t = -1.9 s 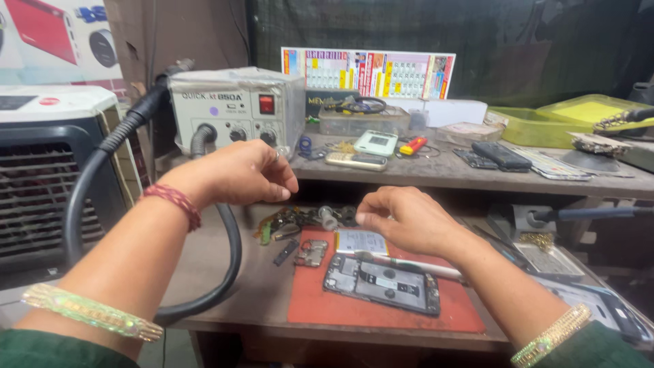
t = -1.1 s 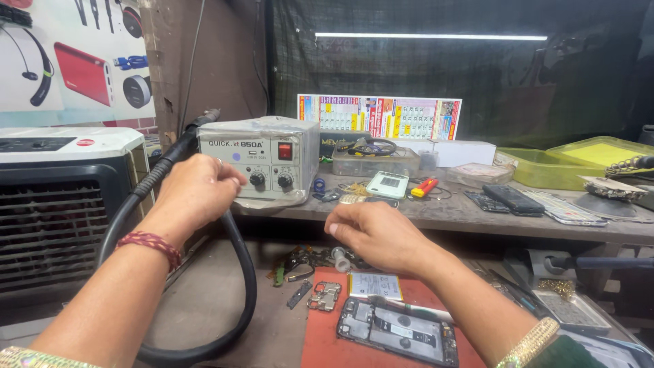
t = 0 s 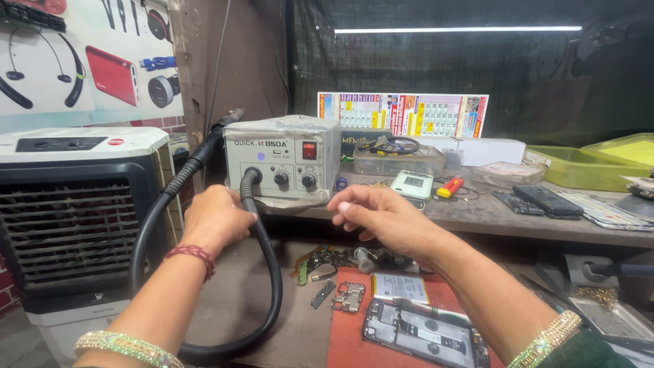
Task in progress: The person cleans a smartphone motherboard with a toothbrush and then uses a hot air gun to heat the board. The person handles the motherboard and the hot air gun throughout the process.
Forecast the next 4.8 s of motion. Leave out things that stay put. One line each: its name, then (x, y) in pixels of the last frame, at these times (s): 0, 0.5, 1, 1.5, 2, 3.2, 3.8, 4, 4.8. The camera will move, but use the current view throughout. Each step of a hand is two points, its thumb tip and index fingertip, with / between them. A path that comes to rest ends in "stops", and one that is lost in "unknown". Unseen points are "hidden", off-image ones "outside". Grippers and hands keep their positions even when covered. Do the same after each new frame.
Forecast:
left hand: (251, 216)/(241, 206) (238, 191)/(247, 193) (236, 201)/(249, 199) (249, 189)/(254, 176) (220, 212)/(203, 176) (187, 184)/(175, 177) (191, 191)/(190, 176) (196, 177)/(198, 167) (215, 166)/(190, 163)
right hand: (344, 207)/(333, 214) (338, 203)/(324, 213) (334, 202)/(321, 213) (327, 199)/(314, 208) (320, 204)/(309, 208) (316, 215)/(308, 218) (306, 199)/(299, 204) (303, 193)/(295, 199) (289, 171)/(278, 178)

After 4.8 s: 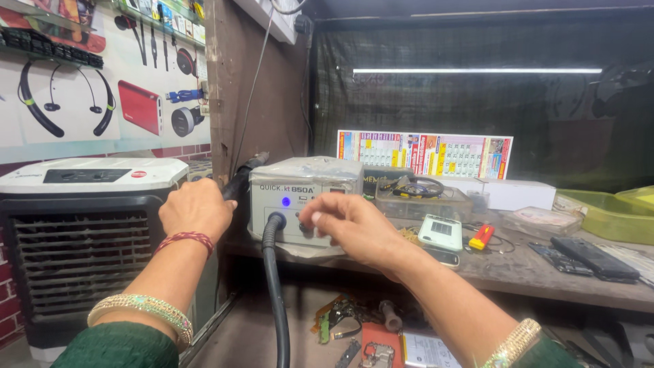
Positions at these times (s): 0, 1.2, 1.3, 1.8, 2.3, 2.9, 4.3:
black hot air gun with hose: (236, 185) (236, 180) (237, 179) (236, 179) (242, 153) (306, 180) (349, 313)
left hand: (235, 204)/(210, 201) (234, 200)/(215, 204) (233, 197)/(216, 202) (231, 193)/(213, 198) (234, 173)/(212, 178) (276, 211)/(264, 190) (316, 303)/(330, 274)
right hand: (315, 219)/(302, 224) (324, 203)/(309, 208) (321, 207)/(307, 211) (321, 203)/(307, 208) (326, 208)/(313, 212) (413, 223)/(404, 224) (467, 327)/(463, 330)

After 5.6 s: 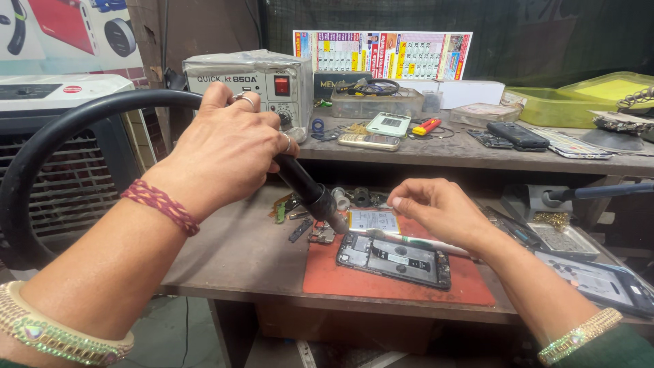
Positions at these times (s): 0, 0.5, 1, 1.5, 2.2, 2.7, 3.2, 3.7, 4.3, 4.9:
black hot air gun with hose: (301, 182) (304, 185) (307, 185) (310, 187) (310, 189) (308, 189) (311, 192) (311, 197) (306, 197) (314, 197)
left hand: (273, 167)/(288, 155) (276, 172)/(295, 160) (280, 171)/(298, 158) (282, 173)/(298, 160) (287, 178)/(301, 165) (280, 176)/(292, 166) (278, 179)/(291, 168) (276, 187)/(291, 175) (272, 186)/(288, 172) (280, 186)/(296, 171)
right hand: (396, 205)/(393, 208) (393, 206)/(390, 211) (395, 208)/(392, 213) (396, 209)/(391, 213) (395, 211)/(391, 215) (396, 219)/(392, 214) (410, 233)/(406, 227) (418, 249)/(415, 240) (413, 246)/(412, 239) (413, 245)/(412, 239)

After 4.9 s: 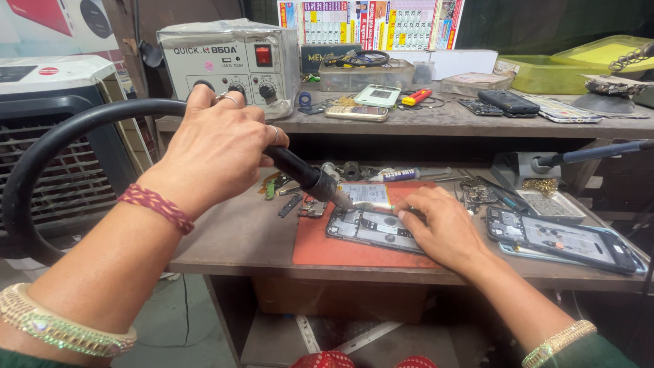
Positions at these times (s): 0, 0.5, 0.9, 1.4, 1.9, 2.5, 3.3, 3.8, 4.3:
black hot air gun with hose: (299, 171) (285, 173) (273, 169) (279, 180) (275, 178) (251, 158) (230, 154) stops
left hand: (265, 161)/(280, 146) (249, 165)/(266, 151) (234, 163)/(253, 147) (239, 170)/(260, 154) (237, 171)/(255, 154) (213, 157)/(226, 136) (196, 155)/(206, 133) stops
right hand: (402, 216)/(400, 211) (401, 215)/(400, 204) (401, 214)/(399, 207) (403, 213)/(403, 207) (403, 211)/(402, 204) (374, 201)/(373, 191) (342, 202)/(337, 190) (342, 209)/(330, 197) (328, 221)/(328, 197)

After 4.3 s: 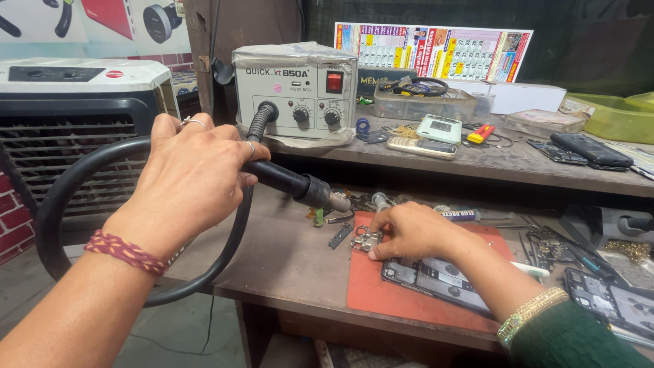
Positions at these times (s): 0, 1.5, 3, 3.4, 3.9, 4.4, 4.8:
black hot air gun with hose: (286, 181) (287, 177) (295, 190) (293, 189) (307, 190) (307, 195) (302, 197)
small smartphone motherboard: (367, 240) (362, 254) stops
left hand: (251, 179)/(261, 156) (250, 176)/(261, 153) (257, 188)/(268, 164) (259, 188)/(273, 162) (258, 181)/(283, 167) (267, 192)/(287, 171) (261, 187)/(283, 170)
right hand: (374, 259)/(374, 232) (381, 225)/(373, 230) (372, 272)/(373, 240) (396, 234)/(388, 225) (454, 231)/(436, 229) (435, 241)/(420, 235) (401, 249)/(384, 235)

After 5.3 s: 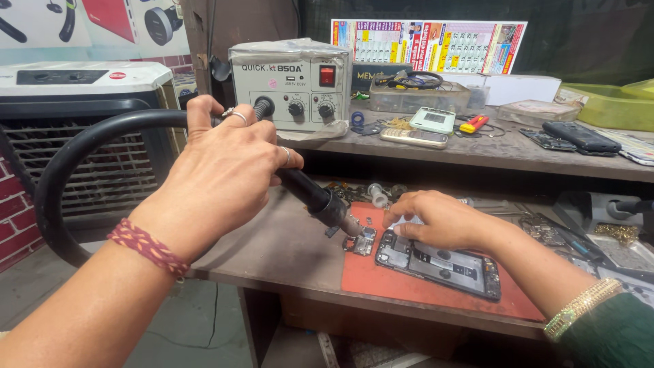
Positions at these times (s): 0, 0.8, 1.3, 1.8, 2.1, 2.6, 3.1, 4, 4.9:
black hot air gun with hose: (307, 190) (317, 191) (314, 196) (310, 195) (312, 198) (312, 196) (307, 197) (294, 183) (304, 200)
left hand: (272, 175)/(294, 166) (285, 172)/(308, 169) (283, 180)/(306, 171) (275, 179)/(298, 173) (279, 185)/(300, 172) (276, 183)/(297, 177) (270, 181)/(294, 174) (256, 175)/(279, 161) (264, 181)/(292, 176)
right hand: (400, 234)/(384, 224) (401, 229)/(397, 225) (406, 233)/(401, 229) (399, 243)/(394, 234) (396, 247)/(391, 237) (390, 252)/(389, 239) (389, 252)/(389, 240) (358, 254)/(369, 230) (370, 255)/(371, 226)

